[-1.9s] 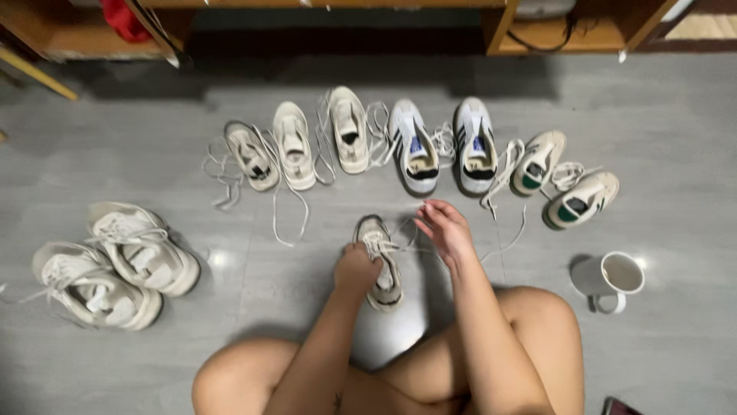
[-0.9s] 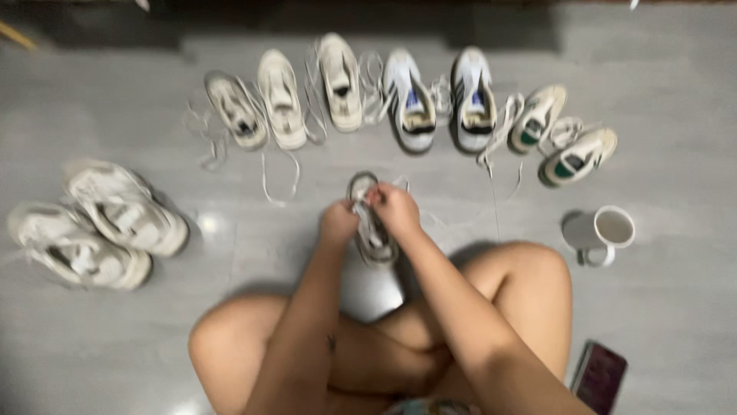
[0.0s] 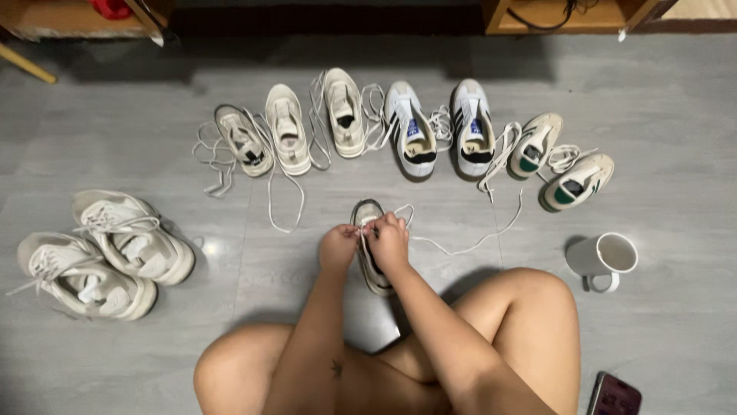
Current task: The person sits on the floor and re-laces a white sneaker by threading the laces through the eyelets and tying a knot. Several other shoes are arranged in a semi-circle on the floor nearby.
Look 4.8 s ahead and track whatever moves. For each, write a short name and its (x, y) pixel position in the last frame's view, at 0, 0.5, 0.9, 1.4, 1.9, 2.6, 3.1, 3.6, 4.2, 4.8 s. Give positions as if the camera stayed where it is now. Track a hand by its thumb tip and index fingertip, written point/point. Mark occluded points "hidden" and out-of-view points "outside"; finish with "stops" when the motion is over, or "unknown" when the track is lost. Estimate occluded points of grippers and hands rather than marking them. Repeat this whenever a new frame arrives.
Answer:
white shoelace: (365, 229) (363, 235) (358, 231) (377, 232) (379, 233) (375, 229) (383, 228) (376, 229) (374, 221) (380, 232)
left hand: (360, 229)/(360, 230) (287, 199)/(299, 196) (60, 245)/(47, 250) (356, 246)/(355, 243) (367, 240)/(359, 243) (367, 175)/(360, 160) (355, 249)/(349, 250) (158, 235)/(125, 235) (352, 201)/(350, 212) (386, 228)/(383, 223)
right hand: (368, 231)/(370, 228) (376, 254)/(390, 217) (379, 247)/(389, 221) (395, 234)/(399, 233) (398, 235)/(398, 238) (378, 217)/(386, 205) (455, 182)/(457, 175) (470, 161)/(458, 153) (407, 209)/(405, 208) (393, 221)/(395, 211)

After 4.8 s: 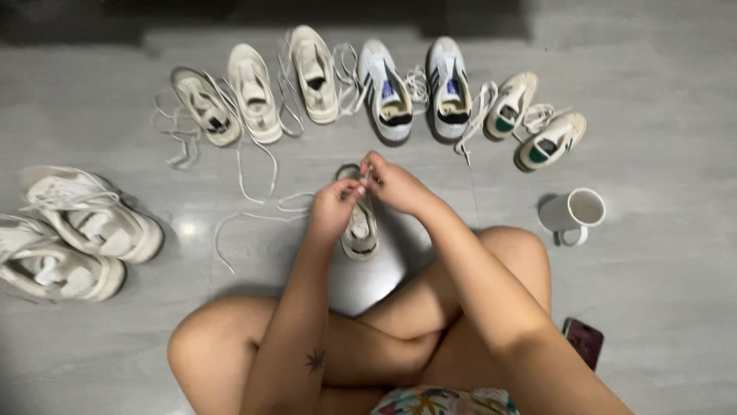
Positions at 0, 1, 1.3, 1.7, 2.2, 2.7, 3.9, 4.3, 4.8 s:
left hand: (361, 189)/(358, 185) (356, 197)/(352, 200) (365, 202)/(352, 185) (358, 207)/(314, 180) (357, 210)/(349, 208) (306, 208)/(296, 205) (350, 210)/(335, 195) (340, 211)/(341, 204) (306, 191)/(308, 191)
right hand: (367, 182)/(369, 172) (373, 205)/(369, 197) (372, 194)/(370, 194) (596, 109)/(574, 111) (383, 200)/(377, 189) (374, 198)/(372, 187) (360, 195)/(360, 193) (354, 206)/(356, 206) (355, 217)/(359, 193)

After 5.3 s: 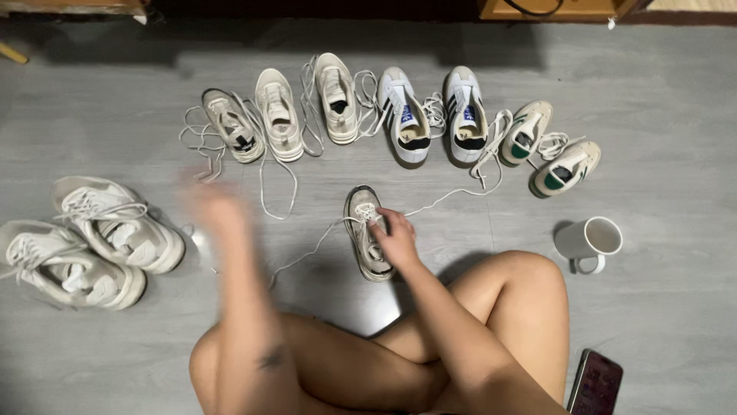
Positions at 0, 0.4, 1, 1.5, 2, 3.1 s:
white sneaker with dark toe trim: (370, 233) (367, 231) (356, 211) stops
white shoelace: (360, 217) (363, 218) (349, 183) (349, 200) (342, 196) (337, 191)
left hand: (205, 201)/(200, 194) (344, 218)/(343, 222) (335, 154)/(336, 139) (338, 211)/(334, 209) (229, 204)/(228, 203) (315, 147)/(319, 135)
right hand: (374, 224)/(381, 209) (382, 216)/(385, 214) (310, 222)/(309, 212) (345, 190)/(341, 184) (344, 160)/(342, 161) (365, 113)/(363, 102)

